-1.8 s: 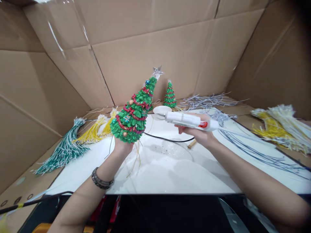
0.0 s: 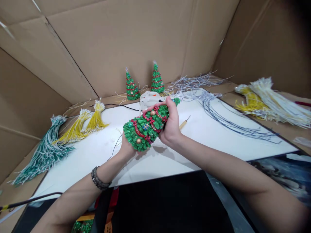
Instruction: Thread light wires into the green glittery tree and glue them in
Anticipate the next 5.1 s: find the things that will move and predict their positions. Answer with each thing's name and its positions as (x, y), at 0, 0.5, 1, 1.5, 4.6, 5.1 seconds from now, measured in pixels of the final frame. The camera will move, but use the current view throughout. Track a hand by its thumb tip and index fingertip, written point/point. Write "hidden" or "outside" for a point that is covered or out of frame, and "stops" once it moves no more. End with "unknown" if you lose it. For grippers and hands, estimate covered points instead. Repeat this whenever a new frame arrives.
green glittery Christmas tree with star: (148, 126) (139, 120) stops
right hand: (167, 93)/(158, 106) (149, 104)/(151, 101) (136, 124)/(149, 104) (136, 124)/(148, 104) (137, 126)/(148, 105) (141, 117)/(147, 103)

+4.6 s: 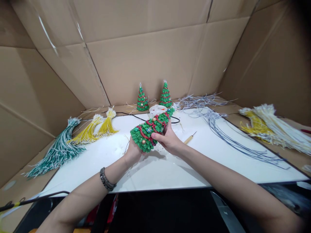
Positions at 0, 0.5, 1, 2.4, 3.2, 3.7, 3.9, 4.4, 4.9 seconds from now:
green glittery Christmas tree with star: (151, 131) (150, 130) (155, 130) (169, 116) (171, 120) (173, 125) (173, 124) (183, 119) (169, 134)
right hand: (151, 134)/(160, 117) (156, 127)/(159, 116) (171, 109)/(163, 113) (183, 95)/(174, 98) (191, 101)/(180, 105) (193, 103)/(180, 108) (195, 103)/(182, 107) (206, 99)/(191, 103) (177, 112)/(172, 114)

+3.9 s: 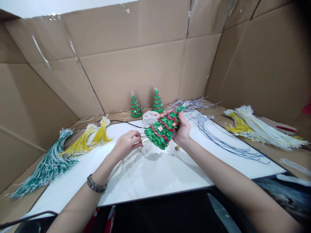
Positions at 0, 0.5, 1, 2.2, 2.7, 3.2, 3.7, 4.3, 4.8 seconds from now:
green glittery Christmas tree with star: (163, 129) (172, 124) (160, 139) (160, 137) (161, 136) (161, 136) (160, 137) (159, 138) (160, 135)
thin yellowish light wire: hidden hidden hidden (118, 142) (137, 155) (138, 156) (137, 157) (137, 158) (144, 145)
left hand: (143, 144)/(140, 144) (119, 136)/(116, 139) (118, 140)/(120, 137) (119, 130)/(120, 130) (147, 145)/(149, 146) (147, 144)/(148, 147) (148, 145)/(147, 148) (144, 144)/(149, 144) (144, 152)/(151, 150)
right hand: (180, 109)/(170, 113) (190, 105)/(178, 109) (166, 118)/(161, 120) (165, 117)/(161, 119) (166, 115)/(164, 118) (165, 115)/(163, 118) (164, 116)/(163, 119) (165, 116)/(162, 119) (170, 116)/(165, 120)

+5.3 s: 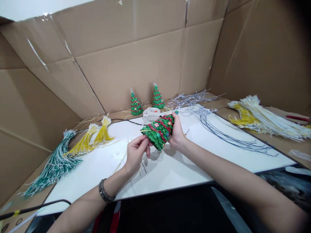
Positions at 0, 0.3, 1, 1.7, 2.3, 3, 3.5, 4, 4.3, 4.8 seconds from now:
green glittery Christmas tree with star: (159, 131) (157, 132) (164, 127) (161, 128) (154, 132) (134, 118) (137, 122) (134, 121) (136, 123) (129, 120)
white hot glue gun: (152, 113) (152, 113) (152, 113) (152, 113) (152, 113) (152, 113) (152, 113) (152, 113) (159, 109) (174, 102)
thin yellowish light wire: (144, 154) (148, 166) (146, 148) (144, 158) hidden hidden hidden hidden hidden hidden
left hand: (150, 138)/(150, 141) (153, 140)/(148, 144) (150, 138)/(148, 141) (151, 139)/(149, 140) (151, 143)/(149, 142) (134, 131)/(125, 141) (131, 136)/(123, 141) (126, 132)/(119, 143) (127, 131)/(123, 141) (121, 125)/(117, 137)
right hand: (172, 111)/(163, 117) (170, 112)/(162, 118) (179, 106)/(170, 111) (177, 105)/(167, 112) (169, 107)/(160, 113) (146, 91)/(140, 106) (144, 94)/(138, 108) (152, 121)/(155, 114) unknown

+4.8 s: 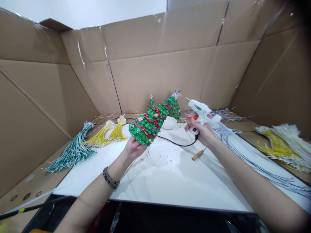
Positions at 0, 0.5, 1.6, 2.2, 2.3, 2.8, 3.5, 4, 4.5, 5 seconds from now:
green glittery Christmas tree with star: (151, 123) (154, 125) (158, 128) stops
white hot glue gun: (202, 115) (182, 140) (179, 143) (179, 143) (179, 143) (179, 143) (178, 145) (179, 143) stops
left hand: (142, 126)/(136, 137) (149, 131)/(142, 138) (153, 135)/(148, 139) (153, 136)/(149, 138) (153, 136)/(149, 138) (152, 135)/(150, 138) stops
right hand: (190, 118)/(188, 119) (168, 147)/(169, 153) (169, 151)/(174, 158) (169, 151)/(174, 159) (169, 151)/(174, 159) (170, 151)/(176, 158) (169, 152)/(174, 157) (170, 152)/(171, 156) (169, 151)/(172, 156) (170, 149)/(173, 154)

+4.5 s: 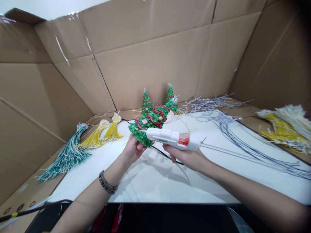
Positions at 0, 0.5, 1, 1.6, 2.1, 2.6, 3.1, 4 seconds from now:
green glittery Christmas tree with star: (149, 123) (150, 123) (144, 119) (144, 119) (169, 141) (174, 145) (174, 144) (178, 138)
white hot glue gun: (173, 138) (174, 137) hidden hidden (165, 114) stops
left hand: (145, 129)/(139, 137) (146, 130)/(141, 136) (138, 125)/(130, 136) (138, 125)/(130, 136) (156, 141)/(159, 147) (163, 147)/(164, 151) (162, 150)/(164, 151) (162, 140)/(159, 144)

